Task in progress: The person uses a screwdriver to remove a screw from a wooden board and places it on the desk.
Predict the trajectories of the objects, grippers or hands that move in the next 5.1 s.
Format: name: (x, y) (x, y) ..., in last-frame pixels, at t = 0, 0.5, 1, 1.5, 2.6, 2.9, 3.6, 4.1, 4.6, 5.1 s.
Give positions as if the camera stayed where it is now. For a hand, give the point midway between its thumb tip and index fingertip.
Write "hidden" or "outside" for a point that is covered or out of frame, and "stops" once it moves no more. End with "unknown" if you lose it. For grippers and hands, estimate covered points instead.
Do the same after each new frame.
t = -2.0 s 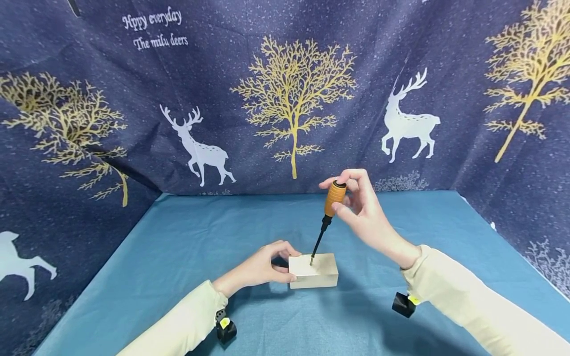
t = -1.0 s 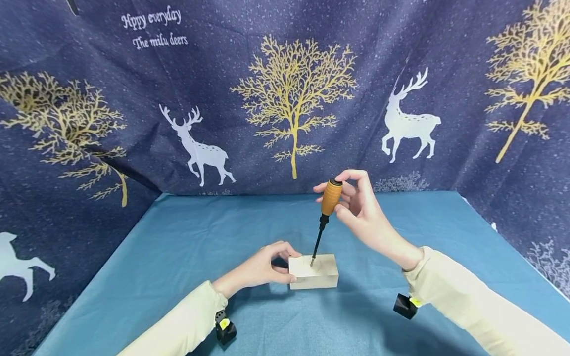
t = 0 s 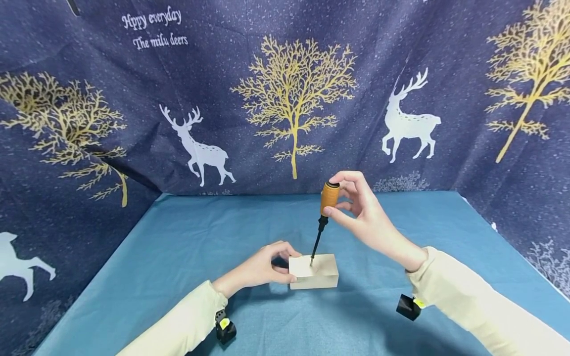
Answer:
orange-handled screwdriver: (323, 220) (325, 219) (328, 217) (329, 217) (344, 213) (348, 213) (370, 217) (381, 227) (382, 235) (383, 246)
right hand: (328, 196) (328, 195) (336, 191) (338, 190) (356, 189) (362, 194) (391, 211) (403, 225) (405, 234) (398, 244)

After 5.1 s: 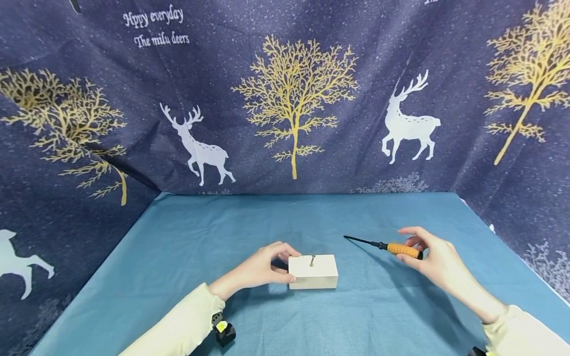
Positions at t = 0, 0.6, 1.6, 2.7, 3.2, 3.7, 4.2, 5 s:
orange-handled screwdriver: (382, 246) (380, 256) (377, 266) stops
small metal screw: (313, 261) (313, 261) (312, 262) (312, 263) (311, 263) (312, 263) (311, 262) (291, 259)
left hand: (298, 270) (301, 262) (315, 260) (315, 260) (315, 261) (313, 260) (313, 258) (293, 253)
right hand: (398, 245) (391, 262) (384, 277) (383, 279) (381, 278) (381, 275) (382, 272) (379, 267)

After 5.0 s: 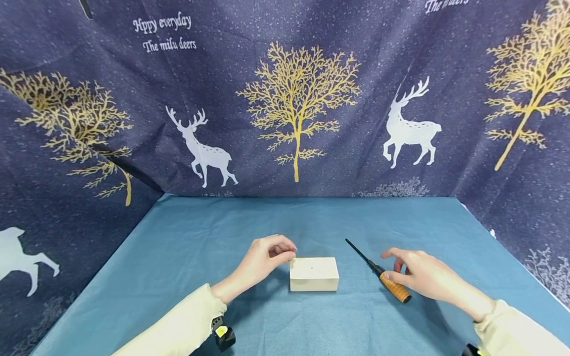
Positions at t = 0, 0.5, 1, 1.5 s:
small metal screw: (293, 260) (268, 254) (257, 256) (251, 257)
left hand: (295, 255) (271, 251) (259, 253) (250, 258)

